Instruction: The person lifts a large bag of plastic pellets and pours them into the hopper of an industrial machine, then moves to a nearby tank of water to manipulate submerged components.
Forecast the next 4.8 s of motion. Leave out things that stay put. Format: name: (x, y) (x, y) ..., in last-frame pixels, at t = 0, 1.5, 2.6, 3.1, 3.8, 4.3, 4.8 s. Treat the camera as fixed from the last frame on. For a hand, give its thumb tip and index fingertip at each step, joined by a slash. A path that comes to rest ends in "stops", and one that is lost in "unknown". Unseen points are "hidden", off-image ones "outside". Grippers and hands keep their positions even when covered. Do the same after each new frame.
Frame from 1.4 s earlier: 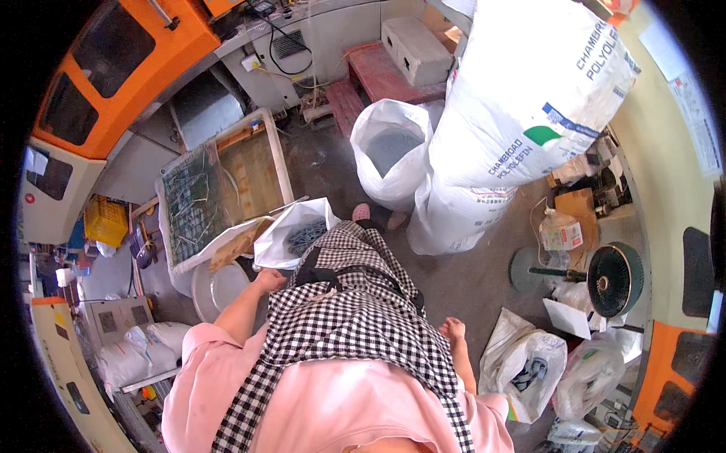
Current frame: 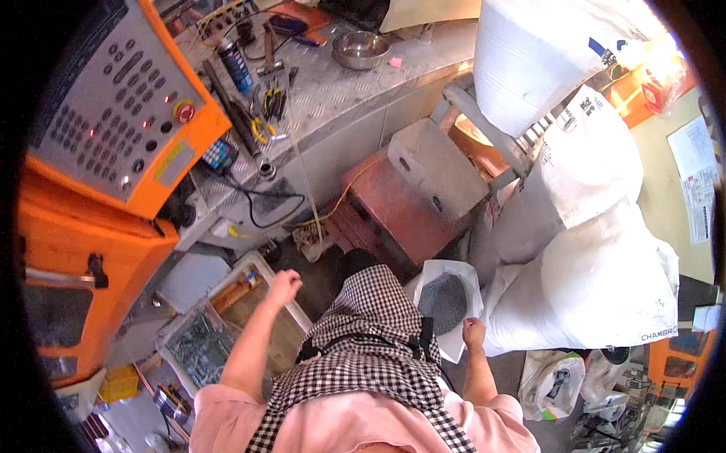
right hand: (465, 320)/(467, 321) outside outside outside outside outside outside

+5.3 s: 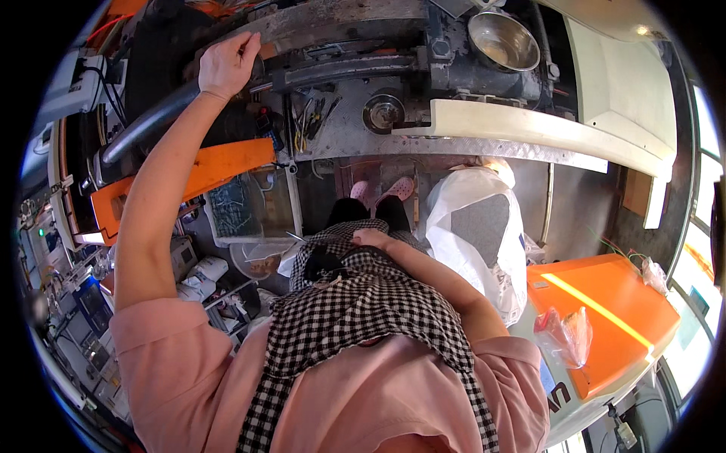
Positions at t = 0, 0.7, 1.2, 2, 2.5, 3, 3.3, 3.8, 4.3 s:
large white polypropylene pellet bag: (476, 240) (476, 240) (476, 240) (476, 240) (476, 240) (476, 240) (487, 242) (489, 259) (489, 245)
left hand: (256, 39)/(251, 39) (256, 37)/(251, 40) (277, 33)/(268, 30) (369, 170)/(361, 170) (384, 209)/(398, 195) (420, 200)/(428, 192) (450, 185)/(449, 180) (441, 204)/(448, 203) (453, 188)/(491, 171)
right hand: (347, 246)/(351, 243) (365, 225)/(368, 221) (459, 295)/(452, 281) (436, 300)/(425, 288) (402, 253)/(405, 243) (429, 273)/(440, 270) (446, 248)/(459, 241) (464, 221)/(470, 208) (481, 206)/(494, 200)

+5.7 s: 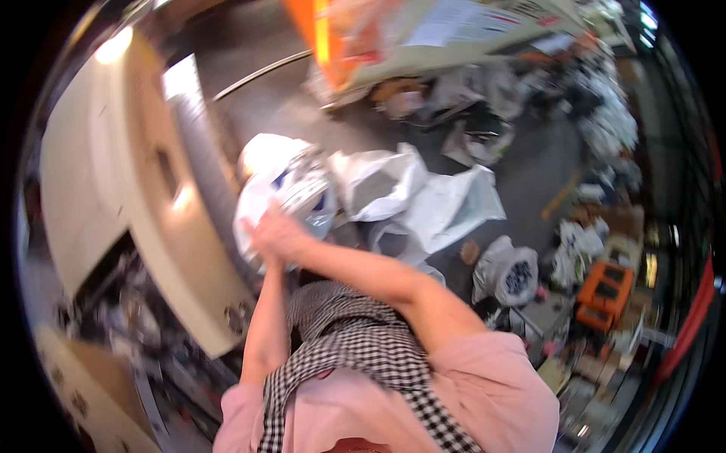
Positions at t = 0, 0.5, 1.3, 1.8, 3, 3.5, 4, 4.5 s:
large white polypropylene pellet bag: (286, 204) (277, 212) (260, 222) (246, 240) (266, 242) (289, 236) (273, 222) (275, 220)
left hand: (278, 225)/(268, 221) (280, 229)/(264, 222) (286, 251)/(257, 252) (246, 286)/(235, 288) (246, 295)/(238, 301) (273, 282)/(257, 288) (227, 248)/(220, 248) (228, 241)/(225, 243)
right hand: (263, 244)/(244, 224) (308, 213)/(283, 172) (271, 261)/(259, 252) (242, 287)/(227, 272) (265, 173)/(267, 184) (316, 161)/(311, 174) (308, 156)/(304, 168) (304, 159)/(310, 171)

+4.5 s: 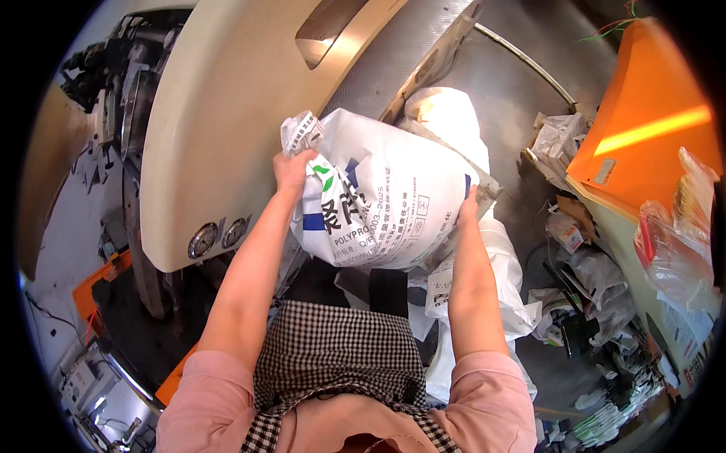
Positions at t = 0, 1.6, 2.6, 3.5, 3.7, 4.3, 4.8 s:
large white polypropylene pellet bag: (380, 193) (376, 229) (64, 125) (121, 73) (144, 68) hidden hidden
left hand: (313, 154)/(310, 149) (306, 246)/(302, 233) (67, 229)/(68, 202) (73, 214)/(76, 202) (92, 224)/(100, 217) unknown
right hand: (474, 184)/(461, 194) (486, 222)/(469, 216) unknown

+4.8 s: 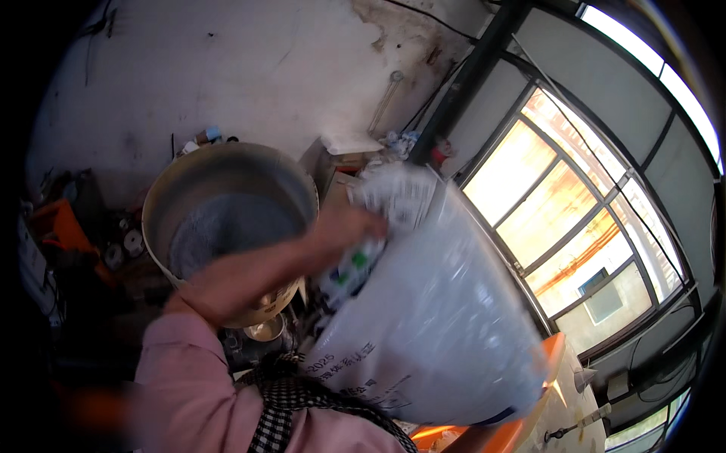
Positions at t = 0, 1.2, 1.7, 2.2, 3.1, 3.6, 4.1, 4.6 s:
large white polypropylene pellet bag: (431, 317) (338, 250) (309, 256) (324, 205) (334, 216) (325, 217) (326, 209) (293, 195)
left hand: (374, 236)/(382, 234) (180, 325)/(189, 335) (331, 335)/(325, 308) (351, 315)/(362, 292) (345, 73)/(319, 50) (341, 46)/(327, 42) (323, 29)/(302, 30) (317, 15)/(297, 16)
right hand: (542, 363)/(519, 359) (502, 150)/(481, 155) (492, 148)/(474, 160) (433, 22)/(432, 6) (329, 44)/(329, 22) (456, 211)/(459, 195) (436, 242)/(452, 230) (445, 224)/(464, 206)

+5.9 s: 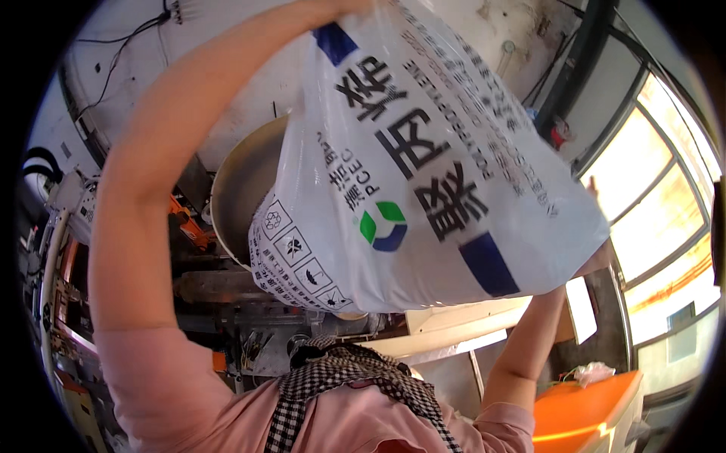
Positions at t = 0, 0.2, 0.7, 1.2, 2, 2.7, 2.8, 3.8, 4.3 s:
large white polypropylene pellet bag: (414, 170) (395, 112) (341, 110) (344, 114) (299, 90) (303, 87) (301, 89) (395, 127) (461, 116)
left hand: outside outside (193, 31)/(201, 35) (242, 94)/(253, 104) (159, 93)/(167, 103) outside/(252, 4) outside/(250, 11) outside unknown
right hand: (595, 205)/(593, 184) (591, 29)/(580, 17) (459, 137)/(461, 110) (452, 126)/(442, 128) (389, 19)/(379, 54) outside outside (496, 187)/(492, 178) (515, 205)/(507, 198)

